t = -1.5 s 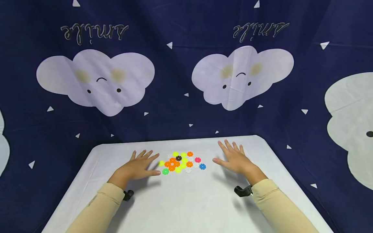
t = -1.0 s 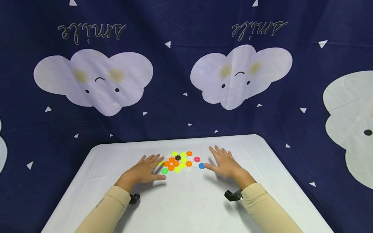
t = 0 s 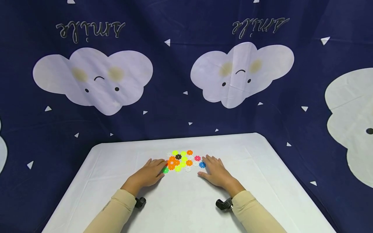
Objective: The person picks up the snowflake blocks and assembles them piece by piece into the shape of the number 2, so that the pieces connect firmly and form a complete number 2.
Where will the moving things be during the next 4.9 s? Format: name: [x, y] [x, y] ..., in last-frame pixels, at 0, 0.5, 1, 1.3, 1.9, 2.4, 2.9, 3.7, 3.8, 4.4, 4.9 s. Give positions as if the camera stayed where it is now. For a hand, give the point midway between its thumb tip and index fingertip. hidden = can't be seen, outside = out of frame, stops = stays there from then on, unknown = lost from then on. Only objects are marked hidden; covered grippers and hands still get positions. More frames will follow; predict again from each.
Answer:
green snowflake block: [166, 170] [166, 170] [166, 170] [166, 170] [166, 169] [165, 169] [167, 170] [171, 169] [172, 169] [177, 170] [180, 171]
blue snowflake block: [202, 164] [202, 164] [202, 164] [202, 165] [203, 165] [201, 166] [199, 165] [199, 165] [198, 166] [196, 167] [193, 169]
left hand: [166, 169] [167, 170] [167, 173] [167, 173] [168, 171] [167, 171] [169, 171] [172, 170] [173, 170] [177, 171] [180, 172]
right hand: [201, 166] [201, 166] [202, 165] [202, 165] [203, 165] [202, 165] [201, 164] [199, 166] [198, 166] [196, 168] [193, 171]

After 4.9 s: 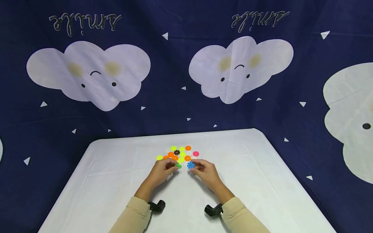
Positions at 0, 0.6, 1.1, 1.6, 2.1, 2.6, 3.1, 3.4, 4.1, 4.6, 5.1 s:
green snowflake block: [178, 166] [180, 167] [181, 168] [181, 168] [182, 169] [183, 170] [183, 169] [181, 167] [179, 163] [172, 159] [167, 157]
blue snowflake block: [191, 165] [188, 167] [187, 168] [187, 169] [187, 170] [187, 171] [187, 170] [187, 169] [185, 165] [178, 161] [173, 158]
left hand: [179, 167] [181, 168] [182, 169] [182, 169] [183, 170] [183, 170] [184, 170] [183, 168] [185, 164] [178, 159] [171, 156]

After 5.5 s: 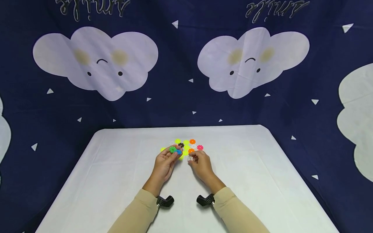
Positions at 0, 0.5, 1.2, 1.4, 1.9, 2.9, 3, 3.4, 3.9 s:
white snowflake block: [191, 158] [187, 157] [186, 157] [186, 157] [185, 156] [185, 155] [185, 155] [182, 153] [180, 151]
left hand: [177, 149] [178, 150] [181, 152] [181, 152] [181, 152] [184, 155] [185, 155] [181, 152] [179, 152]

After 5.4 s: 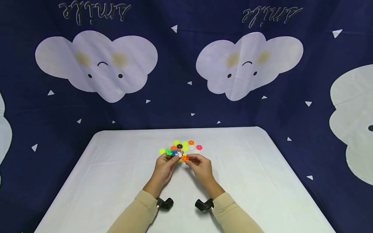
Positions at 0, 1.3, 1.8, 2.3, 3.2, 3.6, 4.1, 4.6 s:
white snowflake block: [197, 151] [197, 151] [197, 151] [197, 151] [194, 156] [190, 157] [186, 161] [186, 160]
right hand: [187, 160] [185, 163] [187, 159] [196, 153] [195, 157] [191, 160] [188, 163] [188, 162]

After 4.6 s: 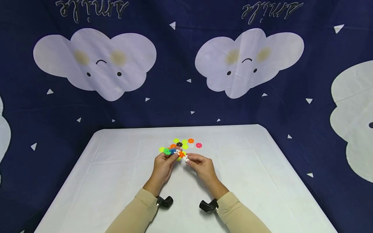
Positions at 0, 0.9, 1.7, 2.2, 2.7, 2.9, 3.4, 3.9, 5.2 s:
green snowflake block: [167, 151] [168, 153] [167, 161] [167, 163] [165, 160] [165, 160] [165, 159] [164, 159] [167, 159]
blue snowflake block: [173, 151] [173, 151] [171, 157] [170, 159] [169, 156] [169, 156] [168, 156] [167, 155] [170, 156]
white snowflake block: [177, 151] [178, 152] [175, 154] stops
white snowflake block: [186, 159] [187, 158] [186, 157] [184, 156] [184, 155] [183, 155] [182, 155] [180, 153] [183, 155]
pink snowflake block: [199, 145] [199, 145] [199, 145] [199, 145] [199, 145] [199, 145] [198, 151] [190, 157] [186, 159]
left hand: [177, 151] [178, 152] [185, 156] [183, 153] [181, 153] [180, 153] [180, 152] [179, 152] [181, 154]
right hand: [187, 160] [189, 159] [187, 160] [195, 154] [200, 146] [198, 144] [197, 150] [190, 158] [187, 160]

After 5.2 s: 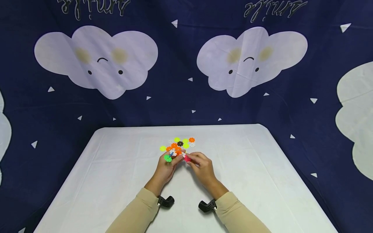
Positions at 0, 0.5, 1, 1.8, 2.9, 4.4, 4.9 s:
green snowflake block: [168, 158] [168, 158] [164, 157] [162, 157] [161, 157] [162, 158] [158, 157]
blue snowflake block: [171, 155] [172, 155] [168, 154] [165, 153] [166, 154] [167, 154] [161, 152]
white snowflake block: [173, 152] [174, 152] [171, 152] [168, 150] [168, 151] [168, 151] [164, 149]
orange snowflake block: [179, 152] [179, 152] [177, 151] [173, 149] [173, 149] [174, 150] [169, 147]
white snowflake block: [184, 154] [185, 154] [183, 152] [179, 150] [179, 150] [180, 150] [175, 147]
pink snowflake block: [187, 158] [187, 158] [186, 156] [182, 153] [182, 152] [183, 154] [179, 150]
left hand: [182, 153] [184, 154] [181, 151] [176, 148] [176, 149] [178, 150] [173, 146]
right hand: [188, 159] [187, 159] [188, 157] [183, 153] [189, 159] stops

